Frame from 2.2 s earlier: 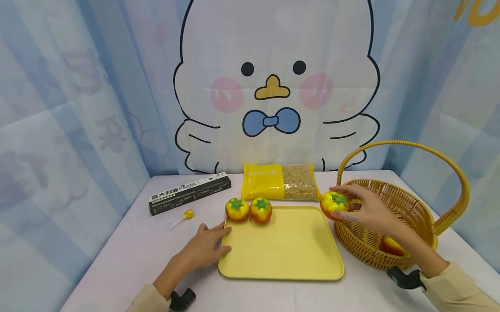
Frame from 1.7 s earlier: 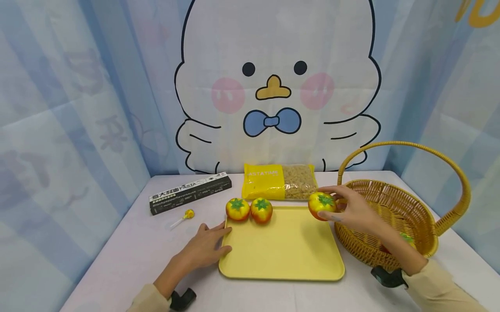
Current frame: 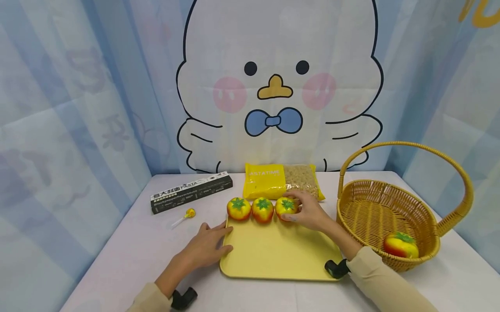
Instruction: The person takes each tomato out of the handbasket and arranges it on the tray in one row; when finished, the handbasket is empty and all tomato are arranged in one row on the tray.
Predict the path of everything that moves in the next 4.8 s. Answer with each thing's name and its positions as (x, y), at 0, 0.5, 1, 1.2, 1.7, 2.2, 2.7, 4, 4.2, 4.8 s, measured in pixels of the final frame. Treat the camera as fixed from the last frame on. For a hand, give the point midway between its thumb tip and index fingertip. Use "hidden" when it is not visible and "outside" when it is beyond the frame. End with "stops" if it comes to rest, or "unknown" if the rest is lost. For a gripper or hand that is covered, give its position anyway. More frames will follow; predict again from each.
right hand: (284, 205) (283, 205) (282, 205) (281, 205) (281, 206) (285, 204) (299, 206) (370, 222) (378, 225) (385, 237)

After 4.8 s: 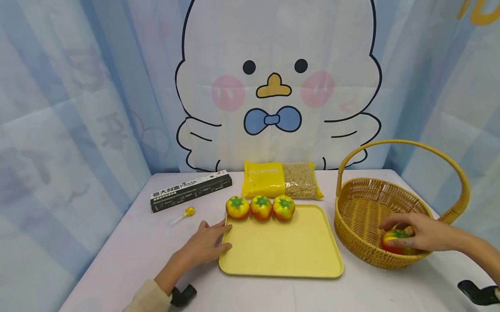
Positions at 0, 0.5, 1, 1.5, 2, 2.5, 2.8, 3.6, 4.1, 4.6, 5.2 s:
red and yellow tomato: (398, 242) (397, 241) (397, 242) (385, 229) (367, 216) (356, 209) (350, 205) (326, 198) (314, 199) (308, 203) (307, 207)
right hand: (383, 234) (384, 236) (386, 239) (373, 225) (355, 212) (345, 205) (339, 200) (317, 193) (305, 194) (300, 198) (299, 202)

